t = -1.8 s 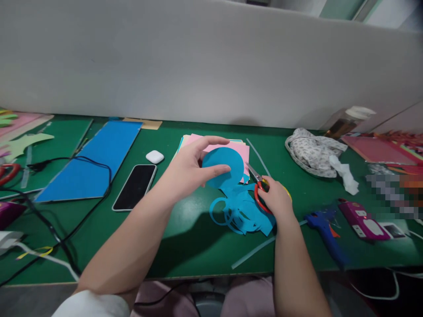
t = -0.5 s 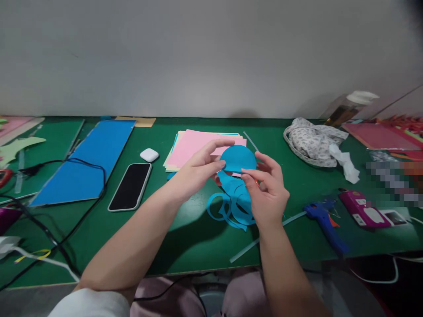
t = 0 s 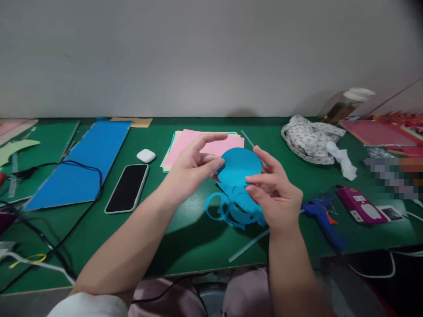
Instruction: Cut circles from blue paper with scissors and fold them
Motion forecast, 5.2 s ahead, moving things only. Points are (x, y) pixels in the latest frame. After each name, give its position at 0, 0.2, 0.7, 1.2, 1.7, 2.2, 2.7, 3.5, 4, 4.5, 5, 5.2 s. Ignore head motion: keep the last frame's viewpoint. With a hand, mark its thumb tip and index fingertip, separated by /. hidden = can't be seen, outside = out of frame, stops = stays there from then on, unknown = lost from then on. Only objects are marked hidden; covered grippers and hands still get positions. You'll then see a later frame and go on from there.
blue paper circle: (240, 167) (240, 170) (244, 165) (242, 176) (252, 178) (255, 179) (252, 181) (250, 179) (249, 179) (249, 179) (248, 179) (247, 177)
left hand: (226, 160)/(227, 139) (225, 159)/(226, 136) (230, 165)/(230, 139) (228, 169)/(235, 145) (250, 192)/(250, 161) (249, 186)/(254, 174) (250, 187)/(259, 172) (246, 184)/(251, 165) (247, 185)/(251, 170) (248, 182)/(252, 174) (240, 174)/(241, 161) (238, 172)/(238, 157)
right hand: (245, 183)/(245, 181) (253, 184)/(251, 175) (253, 184)/(244, 182) (244, 191)/(244, 188) (255, 175)/(262, 165) (256, 176)/(264, 168) (250, 179)/(262, 168) (256, 179)/(267, 166) (254, 180)/(265, 166) (254, 179)/(262, 167) (265, 174)/(266, 163) (259, 177)/(264, 165)

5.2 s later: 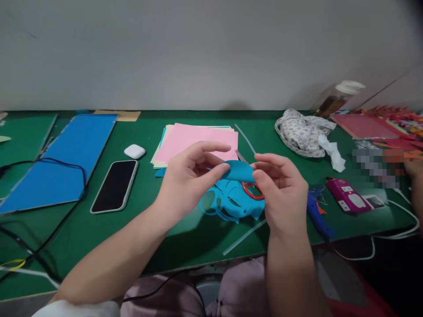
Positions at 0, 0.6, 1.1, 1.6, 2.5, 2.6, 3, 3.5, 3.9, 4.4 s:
blue paper circle: (239, 171) (238, 171) (238, 170) (239, 172) (237, 178) (238, 177) (236, 168) (238, 152) (233, 159) (240, 166)
left hand: (230, 166)/(230, 150) (232, 167)/(234, 157) (236, 172)/(237, 156) (237, 173)/(240, 157) (233, 164)/(240, 159) (234, 165)/(242, 159) (222, 163)/(227, 142) (229, 165)/(221, 141) (224, 156)/(227, 140) (238, 171)/(237, 148)
right hand: (251, 170)/(257, 158) (248, 173)/(254, 159) (249, 172)/(259, 159) (249, 171)/(258, 161) (255, 171)/(252, 160) (256, 170)/(253, 159) (232, 190)/(241, 158) (252, 170)/(240, 158) (241, 173)/(238, 167) (250, 171)/(260, 157)

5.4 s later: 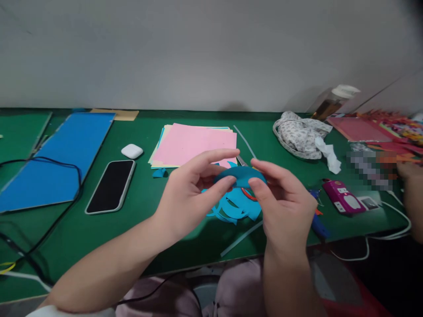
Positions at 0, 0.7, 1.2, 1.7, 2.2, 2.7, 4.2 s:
blue paper circle: (241, 176) (230, 172) (229, 174) (239, 165) (235, 161) (234, 162) (232, 163)
left hand: (236, 180)/(241, 153) (237, 176)/(223, 135) (234, 178)/(227, 136) (235, 177)/(236, 143) (234, 169)/(231, 168) (231, 168)/(226, 167) (224, 168)/(222, 168)
right hand: (249, 178)/(254, 161) (243, 172)/(242, 180) (243, 174)/(242, 173) (245, 168)/(246, 170) (241, 166)/(241, 169) stops

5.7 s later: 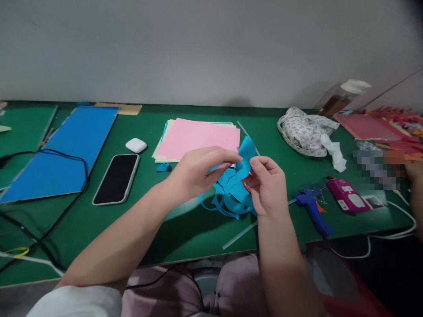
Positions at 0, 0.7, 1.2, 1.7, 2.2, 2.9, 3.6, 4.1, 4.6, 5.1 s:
blue paper circle: (245, 156) (236, 151) (239, 157) (242, 163) (249, 169) (255, 174) (258, 175) stops
left hand: (228, 166)/(241, 165) (229, 159)/(231, 157) (240, 168)/(240, 146) (239, 168)/(247, 161) (241, 178)/(253, 170) (245, 179)/(252, 166) (247, 180)/(254, 169) (246, 181)/(256, 172) (244, 180)/(254, 172) (244, 176)/(248, 171)
right hand: (250, 158)/(251, 163) (239, 169)/(243, 155) (242, 164)/(242, 165) (254, 164)/(253, 167) (256, 171)/(253, 170) (255, 173)/(256, 172) (259, 174)/(259, 173) stops

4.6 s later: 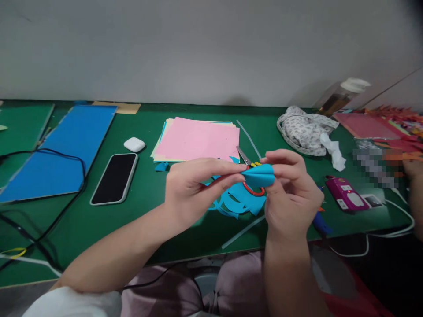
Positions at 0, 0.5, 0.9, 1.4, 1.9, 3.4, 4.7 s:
left hand: (243, 179)/(253, 171) (243, 176)/(247, 170) (241, 176)/(242, 174) (243, 177)/(247, 173) (240, 178)/(245, 175) (241, 179)/(256, 174) (237, 176)/(244, 173)

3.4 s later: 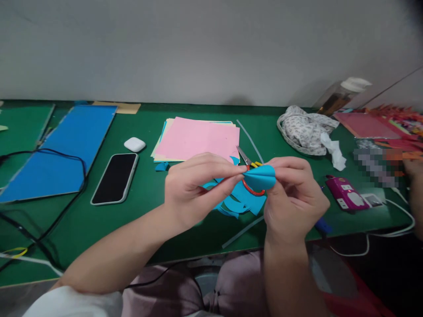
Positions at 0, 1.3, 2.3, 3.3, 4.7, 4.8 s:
blue paper circle: (260, 178) (260, 178) (260, 172) (250, 176) (244, 169) (243, 169)
left hand: (241, 179)/(257, 173) (237, 176)/(244, 173) (231, 174)/(247, 174) (234, 179)/(242, 172) (241, 176)/(250, 166) (241, 176)/(250, 167)
right hand: (263, 173)/(264, 176) (265, 174)/(265, 177) (259, 168)/(265, 167) (249, 168)/(261, 167) (249, 172)/(244, 174) (250, 173)/(244, 174)

